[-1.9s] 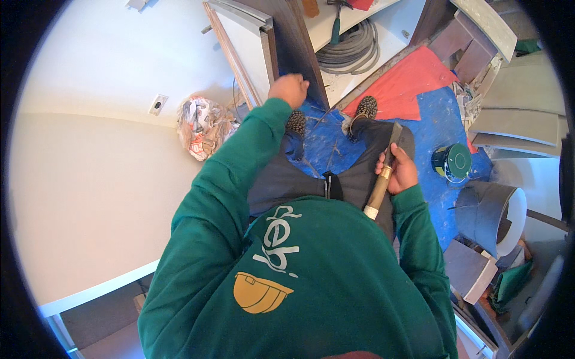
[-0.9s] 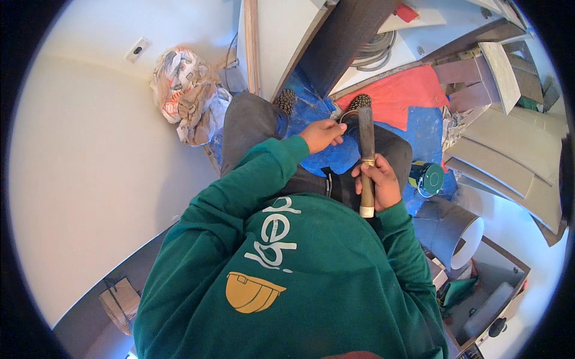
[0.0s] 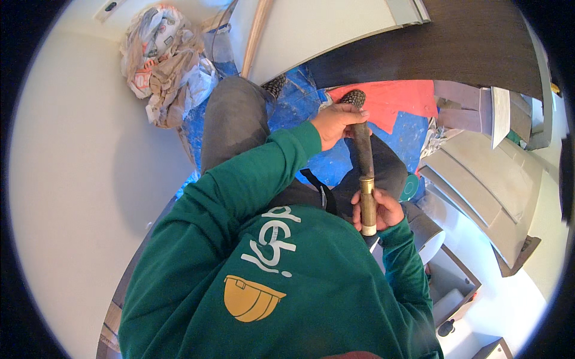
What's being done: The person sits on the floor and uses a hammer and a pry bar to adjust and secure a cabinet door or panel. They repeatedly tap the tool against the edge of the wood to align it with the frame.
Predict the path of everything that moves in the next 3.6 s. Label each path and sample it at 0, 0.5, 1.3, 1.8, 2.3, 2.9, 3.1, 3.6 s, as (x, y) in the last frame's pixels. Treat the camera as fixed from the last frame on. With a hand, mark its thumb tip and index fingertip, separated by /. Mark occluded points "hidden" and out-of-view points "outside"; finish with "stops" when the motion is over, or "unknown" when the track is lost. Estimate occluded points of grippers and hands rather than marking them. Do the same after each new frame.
flat metal file with wooden handle: (367, 180) (396, 154) (389, 129) (403, 127) (401, 125) (390, 121) (383, 120) (383, 123)
left hand: (365, 112)/(364, 119) (369, 118)/(376, 128) (394, 116)/(374, 100) (409, 119)/(381, 105) (404, 115)/(380, 99) (396, 111)/(381, 97) (386, 108)/(376, 95) (385, 103)/(382, 95)
right hand: (376, 190)/(355, 198) (395, 184)/(399, 168) (393, 148)/(395, 127) (415, 145)/(411, 124) (408, 137)/(405, 118) (396, 130)/(393, 115) (386, 129)/(385, 117) (381, 115)/(377, 109)

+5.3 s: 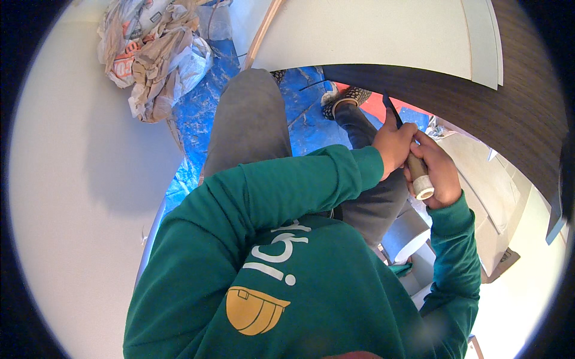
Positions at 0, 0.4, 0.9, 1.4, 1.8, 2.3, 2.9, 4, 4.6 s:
flat metal file with wooden handle: (408, 149) (402, 141) (406, 152) (401, 147) (392, 142) (397, 143) (413, 158) stops
left hand: (413, 125)/(405, 115) (404, 119)/(399, 117) (410, 132)/(399, 117) (405, 124)/(399, 115) (392, 125)/(386, 122) (400, 121)/(396, 117) (421, 138)/(400, 116) (419, 133)/(397, 114) (420, 136)/(401, 116)
right hand: (417, 144)/(406, 132) (407, 138)/(397, 128) (415, 148)/(404, 136) (408, 141)/(398, 131) (398, 138)/(385, 128) (406, 136)/(397, 124) (425, 157)/(417, 140) (426, 151)/(415, 139) (425, 157)/(415, 142)

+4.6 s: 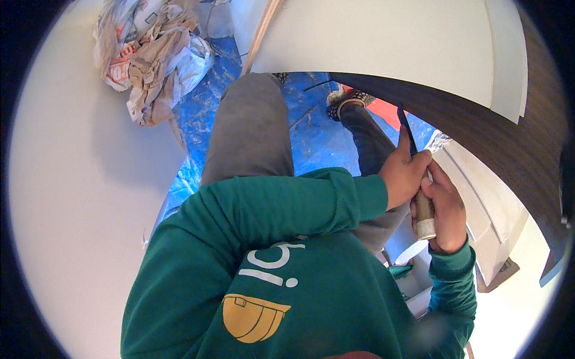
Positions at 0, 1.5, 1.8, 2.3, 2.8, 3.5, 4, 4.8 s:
flat metal file with wooden handle: (419, 174) (416, 168) (418, 170) (412, 168) (411, 163) (412, 158) (407, 155) (401, 150)
left hand: (427, 153)/(409, 128) (424, 146)/(406, 125) (425, 149)/(407, 127) (419, 145)/(404, 125) (419, 140)/(399, 121) (416, 134)/(401, 120) (410, 138)/(407, 131) (404, 129)/(405, 130)
right hand: (430, 178)/(422, 158) (426, 174)/(419, 152) (429, 178)/(420, 155) (420, 170)/(415, 149) (421, 163)/(413, 145) (420, 160)/(408, 147) (411, 164)/(404, 160) (405, 151)/(397, 135)

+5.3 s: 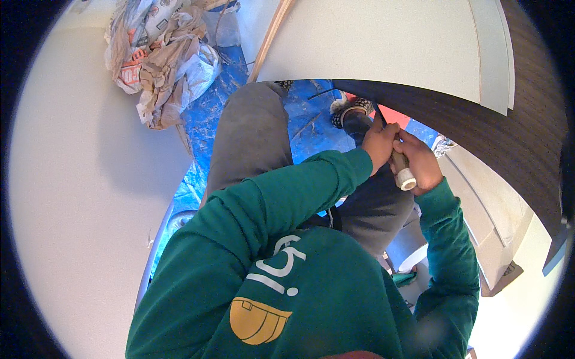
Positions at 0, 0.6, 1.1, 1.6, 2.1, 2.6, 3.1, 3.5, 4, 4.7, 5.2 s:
flat metal file with wooden handle: (394, 148) (370, 135) (382, 171) (389, 192) (392, 196) (393, 199) (392, 191) (413, 181) (426, 173) (427, 169) (420, 164)
left hand: (396, 134)/(400, 129) (370, 120)/(370, 115) (365, 111)/(351, 89) (360, 102)/(362, 81) (357, 99)/(354, 81) (374, 140)/(362, 140) (379, 135)/(387, 148) (393, 123)/(408, 144) (434, 143)/(426, 140) (435, 151)/(426, 134) (429, 144)/(422, 130)
right hand: (395, 146)/(388, 146) (369, 123)/(362, 122) (387, 178)/(380, 182) (396, 205)/(380, 194) (398, 207)/(384, 197) (395, 213)/(386, 197) (395, 234)/(403, 201) (411, 233)/(426, 204) (431, 209)/(437, 175) (430, 200)/(434, 169) (423, 192)/(429, 163)

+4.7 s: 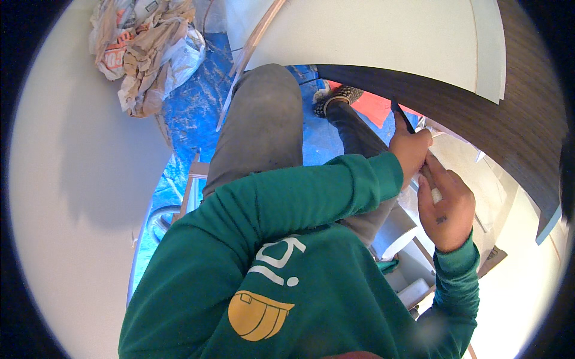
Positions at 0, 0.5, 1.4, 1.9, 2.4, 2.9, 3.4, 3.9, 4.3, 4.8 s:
flat metal file with wooden handle: (420, 153) (413, 148) (410, 144) (408, 138) (395, 135) (408, 140) (402, 137) stops
left hand: (426, 136)/(415, 121) (420, 130)/(412, 118) (417, 129)/(412, 123) (416, 126)/(410, 118) (402, 124)/(398, 118) (416, 130)/(407, 116) (411, 125)/(405, 119) (413, 123)/(409, 120) (414, 126)/(407, 115) (412, 120)/(407, 115)
right hand: (426, 181)/(430, 151) (420, 173)/(425, 146) (414, 170)/(419, 142) (416, 167)/(419, 141) (402, 155)/(403, 131) (416, 169)/(419, 141) (409, 165)/(413, 137) (411, 163)/(416, 134) (408, 166)/(414, 136) (409, 161)/(412, 135)

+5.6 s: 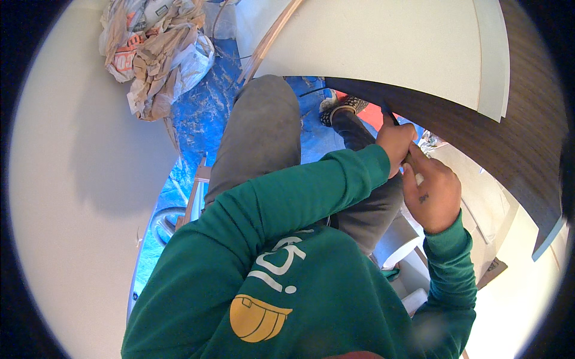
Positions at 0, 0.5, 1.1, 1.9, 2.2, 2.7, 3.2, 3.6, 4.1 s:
flat metal file with wooden handle: (403, 142) (400, 139) (395, 135) (385, 129) (377, 127) (371, 120) (374, 132) (386, 201) (386, 194)
left hand: (413, 131)/(408, 125) (409, 129)/(405, 125) (403, 127)/(401, 129) (392, 121)/(391, 126) (384, 123)/(382, 128) (376, 114)/(377, 119) (370, 109)/(373, 115) (340, 88)/(340, 82) (331, 90)/(333, 84)
right hand: (411, 169)/(413, 144) (405, 167)/(410, 141) (400, 163)/(404, 138) (389, 156)/(394, 134) (381, 154)/(383, 134) (373, 145)/(376, 130) (379, 155)/(381, 138) (392, 225)/(396, 208) (389, 219)/(388, 204)

